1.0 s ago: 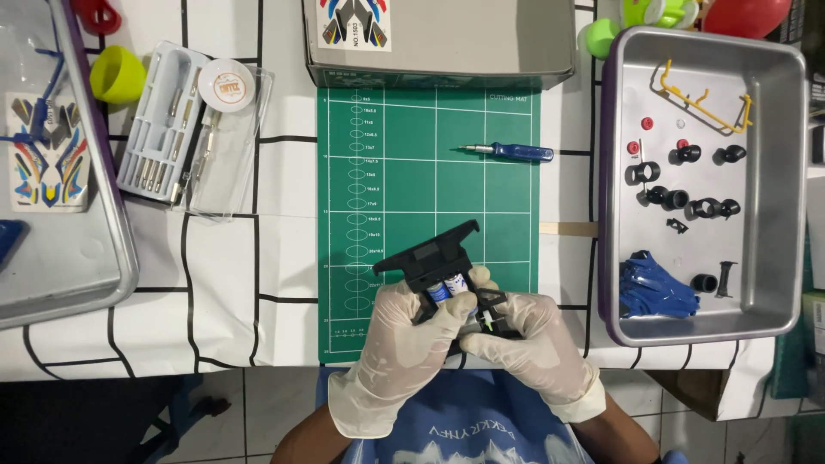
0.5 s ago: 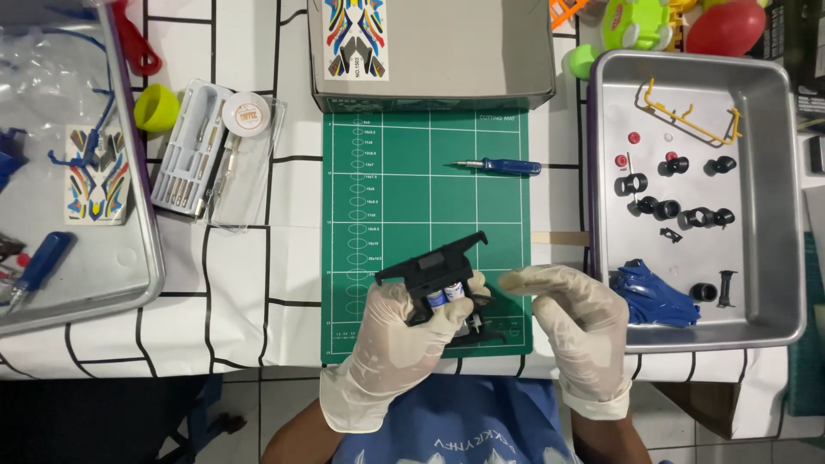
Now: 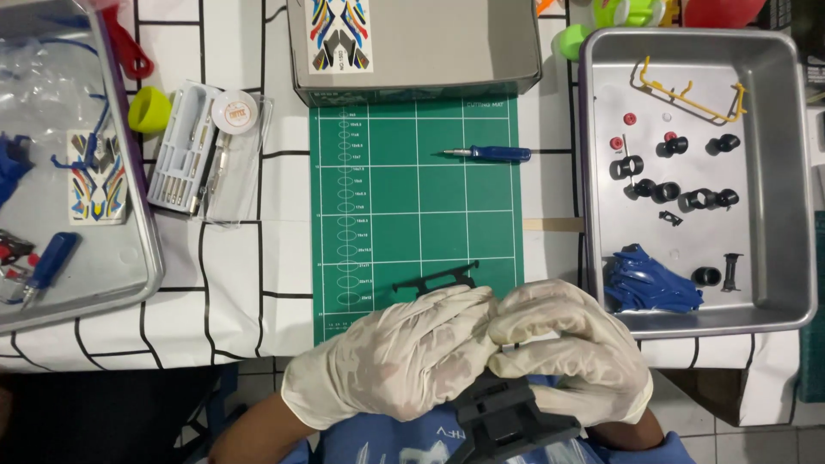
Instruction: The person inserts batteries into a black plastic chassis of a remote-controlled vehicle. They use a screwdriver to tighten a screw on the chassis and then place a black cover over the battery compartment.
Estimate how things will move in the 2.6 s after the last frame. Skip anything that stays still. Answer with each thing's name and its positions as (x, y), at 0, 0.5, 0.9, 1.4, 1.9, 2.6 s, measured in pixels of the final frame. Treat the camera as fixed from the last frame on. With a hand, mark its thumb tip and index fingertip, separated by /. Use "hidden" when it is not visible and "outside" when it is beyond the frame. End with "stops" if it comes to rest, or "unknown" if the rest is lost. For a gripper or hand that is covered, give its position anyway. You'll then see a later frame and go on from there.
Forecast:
black plastic toy car chassis with batteries: (474, 363) (453, 332) (436, 261) (430, 250) (458, 303) (452, 306)
left hand: (477, 359)/(493, 328) (479, 318)/(483, 295) (460, 257)/(468, 232) (458, 248)/(467, 223) (463, 299)/(476, 255) (473, 314)/(488, 300)
right hand: (522, 388)/(500, 358) (533, 429)/(506, 338) (446, 317)/(471, 271) (452, 290)/(463, 273) (582, 291)/(557, 264) (484, 278)/(479, 283)

